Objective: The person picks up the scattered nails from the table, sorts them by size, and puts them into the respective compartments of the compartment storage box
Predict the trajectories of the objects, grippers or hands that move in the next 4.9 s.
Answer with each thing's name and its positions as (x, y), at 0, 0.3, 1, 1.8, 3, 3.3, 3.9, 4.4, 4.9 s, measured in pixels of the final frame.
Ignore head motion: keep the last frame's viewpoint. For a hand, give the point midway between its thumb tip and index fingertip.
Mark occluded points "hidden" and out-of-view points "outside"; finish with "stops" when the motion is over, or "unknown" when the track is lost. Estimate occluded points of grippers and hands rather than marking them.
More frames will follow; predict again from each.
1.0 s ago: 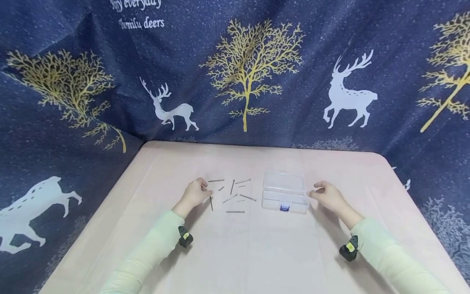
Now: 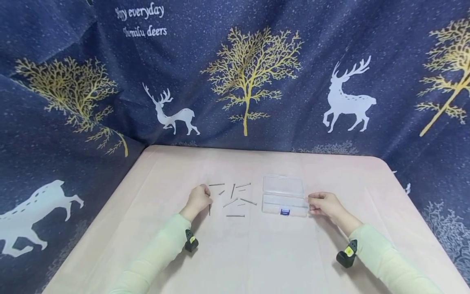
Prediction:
long steel nail: (210, 208) (208, 209) (206, 205) (217, 193) (246, 196) (252, 195) (260, 190) (269, 191) (275, 191)
left hand: (209, 199) (209, 200) (207, 196) (212, 189) (238, 191) (244, 190) (252, 188) (263, 190) (270, 191)

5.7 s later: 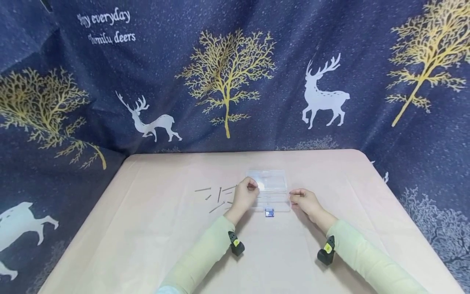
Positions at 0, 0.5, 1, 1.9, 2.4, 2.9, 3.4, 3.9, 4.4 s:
left hand: (256, 190) (244, 186) (231, 185) (220, 193) (218, 197) (216, 198) (217, 199) (219, 201) (220, 193)

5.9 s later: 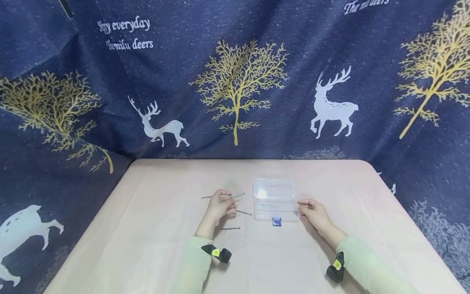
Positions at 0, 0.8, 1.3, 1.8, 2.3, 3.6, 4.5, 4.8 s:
long steel nail: (233, 201) (236, 201) (240, 201) (249, 198) (257, 195) (268, 196) (270, 204) (270, 204)
left hand: (231, 197) (235, 200) (239, 200) (249, 197) (256, 195) (267, 196) (253, 191) (244, 190)

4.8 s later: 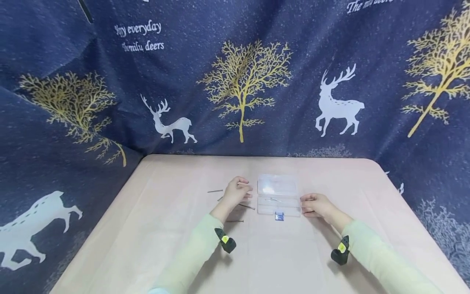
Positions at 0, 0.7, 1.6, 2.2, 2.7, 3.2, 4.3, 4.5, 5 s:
long steel nail: (228, 209) (228, 209) hidden hidden hidden (227, 210) (234, 207) (236, 204) (243, 199)
left hand: (248, 185) (230, 195) (236, 205) (236, 203) (235, 200) (233, 197) (231, 198) (231, 196) (239, 193)

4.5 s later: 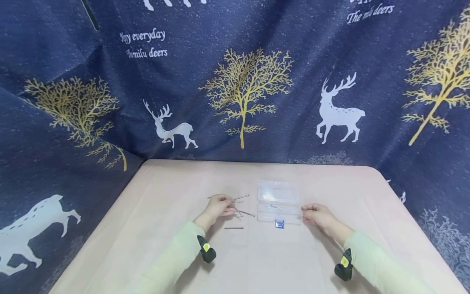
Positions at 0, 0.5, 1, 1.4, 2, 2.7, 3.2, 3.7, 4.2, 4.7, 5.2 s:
long steel nail: (236, 210) (243, 205) (252, 201) (263, 200) (271, 203) (271, 205) stops
left hand: (232, 202) (239, 198) (246, 196) (253, 194) (261, 196) (264, 197) (266, 197) (267, 196) (259, 193) (252, 201) (254, 219)

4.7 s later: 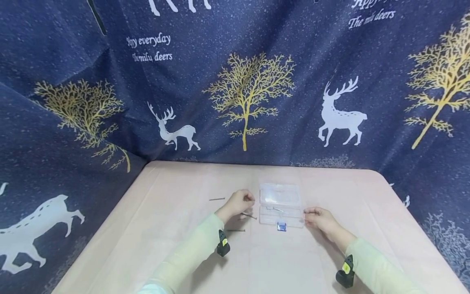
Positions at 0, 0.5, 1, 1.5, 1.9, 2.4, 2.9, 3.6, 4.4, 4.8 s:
long steel nail: (249, 216) (249, 216) hidden hidden hidden (249, 213) (243, 216) (242, 212) (253, 204) (267, 203)
left hand: (254, 203) (256, 221) (257, 222) (257, 223) (255, 219) (253, 214) (247, 208) (239, 206) (248, 200) (260, 198)

